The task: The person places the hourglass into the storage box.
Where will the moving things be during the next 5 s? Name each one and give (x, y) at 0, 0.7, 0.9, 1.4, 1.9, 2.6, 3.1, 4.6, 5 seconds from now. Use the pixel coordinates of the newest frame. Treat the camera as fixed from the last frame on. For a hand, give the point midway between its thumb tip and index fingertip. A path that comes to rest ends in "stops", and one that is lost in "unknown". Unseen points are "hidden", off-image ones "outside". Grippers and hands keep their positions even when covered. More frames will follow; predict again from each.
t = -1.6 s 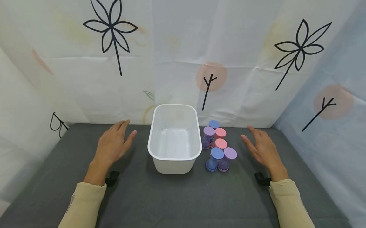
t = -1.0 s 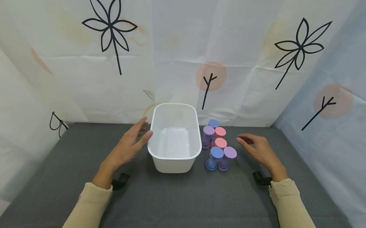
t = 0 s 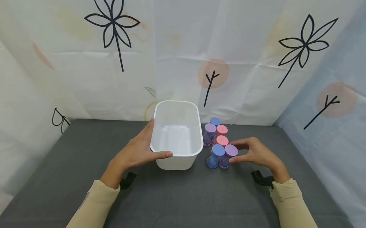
purple hourglass: (228, 156) (233, 153) (239, 148) (244, 140) (243, 140) (221, 118) (188, 100) (167, 115) (170, 120)
right hand: (229, 153) (234, 150) (242, 145) (249, 136) (246, 135) (222, 111) (186, 90) (161, 108) (164, 114)

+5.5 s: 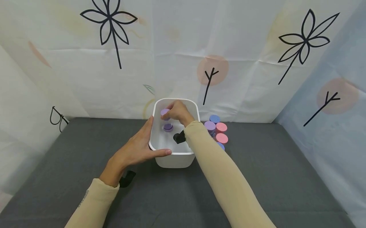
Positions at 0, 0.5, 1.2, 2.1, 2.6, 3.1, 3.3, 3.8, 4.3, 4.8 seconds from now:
right hand: (163, 116) (162, 111) (165, 99) (212, 125) (227, 131) (232, 132) (232, 133) (230, 135) (230, 149) (222, 155)

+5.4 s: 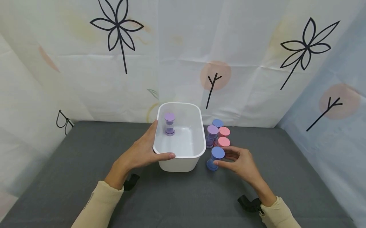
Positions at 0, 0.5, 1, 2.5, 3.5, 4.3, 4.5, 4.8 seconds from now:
blue hourglass: (215, 159) (214, 160) (214, 161) (228, 144) (180, 107) (181, 114) (182, 116) (182, 120)
right hand: (217, 157) (215, 157) (212, 155) (233, 135) (178, 94) (178, 103) (178, 107) (177, 111)

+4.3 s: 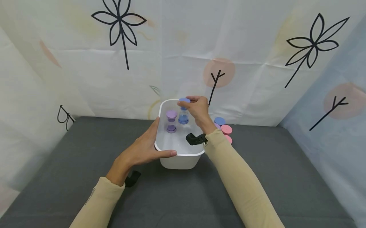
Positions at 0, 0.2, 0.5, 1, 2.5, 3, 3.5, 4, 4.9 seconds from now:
blue hourglass: (184, 111) (184, 114) (184, 117) (185, 120) (182, 124) stops
right hand: (181, 101) (180, 105) (179, 108) (180, 112) (179, 117) (180, 109) (190, 103) (217, 119) (230, 140)

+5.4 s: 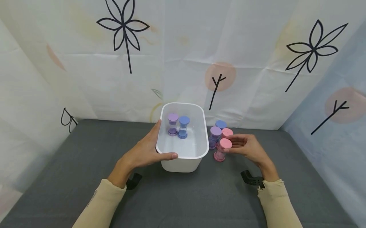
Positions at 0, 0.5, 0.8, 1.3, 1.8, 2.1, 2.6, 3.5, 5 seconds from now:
pink hourglass: (222, 150) (221, 153) (223, 149) (229, 139) (227, 137) (223, 133) (197, 114) (174, 121) (173, 132)
right hand: (226, 145) (221, 146) (224, 142) (232, 133) (231, 130) (228, 126) (198, 104) (171, 111) (169, 125)

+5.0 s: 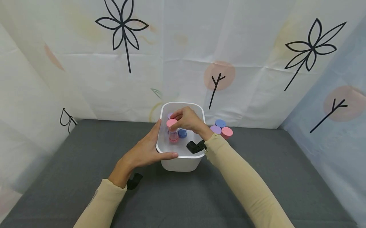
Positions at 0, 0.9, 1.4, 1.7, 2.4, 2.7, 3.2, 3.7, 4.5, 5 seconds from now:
pink hourglass: (225, 136) (225, 136) (225, 136) (225, 136) (225, 136) (225, 136) (225, 138) (226, 137) (230, 126) (219, 124)
right hand: (169, 125) (169, 124) (170, 116) (182, 111) (218, 120) (229, 124) (227, 131) (227, 131) (234, 119) (226, 120)

